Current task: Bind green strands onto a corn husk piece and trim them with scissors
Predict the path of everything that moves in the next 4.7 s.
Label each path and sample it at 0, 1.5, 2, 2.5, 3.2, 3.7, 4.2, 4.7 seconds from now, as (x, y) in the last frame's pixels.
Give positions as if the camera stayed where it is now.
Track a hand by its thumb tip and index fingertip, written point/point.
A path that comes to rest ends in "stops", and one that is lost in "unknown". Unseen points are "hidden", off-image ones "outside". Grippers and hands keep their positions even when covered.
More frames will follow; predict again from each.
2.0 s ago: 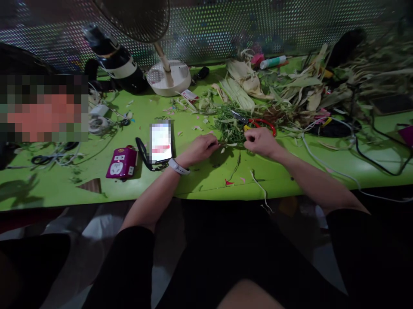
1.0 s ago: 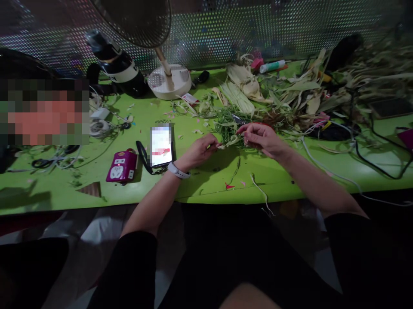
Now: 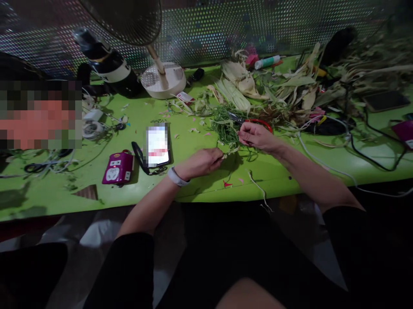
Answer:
corn husk piece with green strands: (231, 152) (226, 155) (229, 154) (229, 153) (228, 150) (227, 154) (228, 160) (227, 161)
left hand: (221, 161)/(218, 164) (230, 160)/(227, 162) (228, 156)/(223, 158) (229, 154)/(222, 157) (229, 157)/(225, 157) (228, 161)/(224, 159) (229, 166)/(225, 164) (226, 160)/(222, 159)
right hand: (237, 134)/(244, 138) (224, 158)/(229, 155) (237, 140)/(236, 134) (269, 101)/(272, 115) (233, 150)/(227, 146) (232, 158)/(225, 154) (232, 162)/(231, 163) (233, 159)/(233, 161)

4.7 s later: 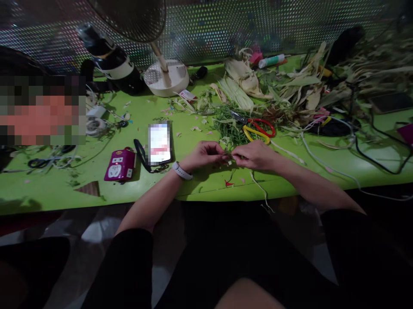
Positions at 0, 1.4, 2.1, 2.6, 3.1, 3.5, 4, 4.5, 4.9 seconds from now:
left hand: (228, 159)/(223, 157) (227, 155)/(227, 148) (227, 158)/(228, 151) (226, 157)/(228, 150) (228, 162)/(227, 156) (229, 163)/(227, 155) (230, 160)/(226, 153) stops
right hand: (235, 158)/(235, 160) (233, 157)/(232, 159) (232, 158)/(232, 160) (233, 164)/(230, 162) (232, 161)/(234, 161) (231, 160)/(233, 161) (232, 160)/(234, 161) (236, 161)/(231, 163) (239, 156)/(230, 148)

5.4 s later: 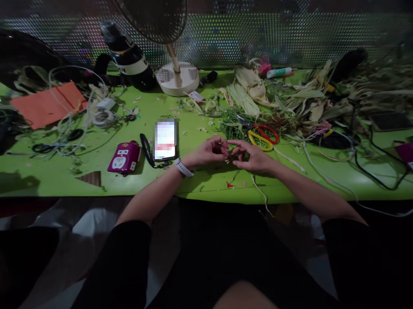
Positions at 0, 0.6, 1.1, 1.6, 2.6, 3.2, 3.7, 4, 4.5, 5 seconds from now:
corn husk piece with green strands: (229, 155) (229, 151) (231, 150) (234, 149) (239, 150) (238, 148) (238, 149) (240, 150) (240, 148) (245, 145)
left hand: (230, 160)/(226, 150) (224, 153)/(224, 153) (226, 154)/(228, 154) (225, 152)/(232, 147) (237, 151)/(232, 154) (233, 144)/(234, 145) (236, 148)/(231, 150) (234, 144)/(226, 153) (230, 146)/(220, 154) (236, 155)/(237, 137)
right hand: (234, 163)/(225, 143) (235, 154)/(229, 139) (232, 152)/(228, 151) (235, 149)/(235, 150) (243, 146)/(244, 146) (243, 145)/(244, 145) (243, 145)/(245, 145) (247, 142)/(248, 142) (249, 144)/(250, 145) (254, 136)/(255, 139)

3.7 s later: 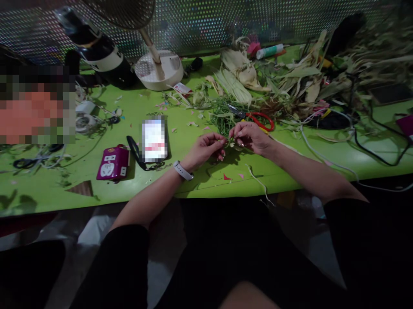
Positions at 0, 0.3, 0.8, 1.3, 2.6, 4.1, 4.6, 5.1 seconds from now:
corn husk piece with green strands: (232, 141) (234, 142) (233, 140) (238, 136) (222, 134) (222, 132) (220, 136) (217, 134)
left hand: (229, 140)/(224, 143) (226, 137)/(219, 147) (222, 139)/(212, 149) (229, 148)/(229, 128) (220, 139)/(217, 133) (221, 134)/(219, 136) (220, 130)/(215, 137) (218, 126)/(214, 133)
right hand: (236, 136)/(238, 136) (240, 133)/(241, 133) (243, 135)/(244, 136) (247, 126)/(248, 129) (223, 141)/(228, 141) (224, 138)/(226, 138) (224, 142)/(225, 144) (222, 140)/(222, 143)

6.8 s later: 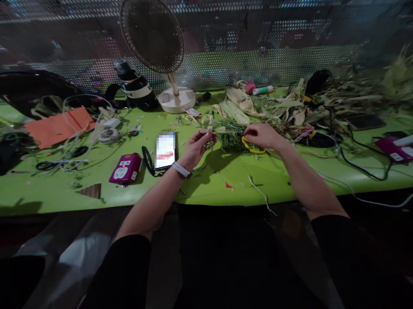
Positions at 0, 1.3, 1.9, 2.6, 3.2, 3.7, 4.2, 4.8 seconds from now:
corn husk piece with green strands: (216, 130) (201, 118) (198, 121) (210, 126) (213, 130) (215, 128) (213, 130) (218, 136)
red and yellow handled scissors: (252, 140) (278, 126) (245, 147) (248, 150) (248, 150) (260, 139) (258, 143) (256, 144)
left hand: (213, 133)/(209, 133) (200, 123)/(198, 121) (195, 122)/(190, 123) (208, 132)/(204, 127) (210, 135)/(207, 130) (211, 136)/(208, 133) (204, 132)/(204, 133) (210, 137)/(210, 138)
right hand: (246, 138)/(245, 137) (264, 129)/(277, 126) (238, 153)/(246, 153) (242, 161)/(249, 158) (241, 161)/(249, 158) (261, 149)/(253, 151) (253, 152)/(256, 152) (250, 155)/(255, 153)

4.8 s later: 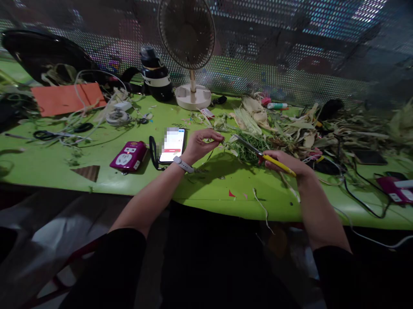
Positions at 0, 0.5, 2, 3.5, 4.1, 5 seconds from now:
corn husk piece with green strands: (230, 142) (231, 143) (230, 144) (240, 152) (243, 155) (236, 147)
red and yellow handled scissors: (267, 157) (264, 158) (260, 160) (256, 147) (248, 151) (269, 145)
left hand: (222, 142)/(222, 142) (223, 144)/(222, 143) (224, 145)/(223, 144) (239, 152)/(234, 150) (241, 157)/(234, 153) (232, 147)/(232, 145)
right hand: (259, 167)/(263, 166) (257, 169)/(259, 166) (252, 169)/(257, 169) (242, 152)/(249, 147) (239, 154)/(245, 146) (250, 151)/(254, 147)

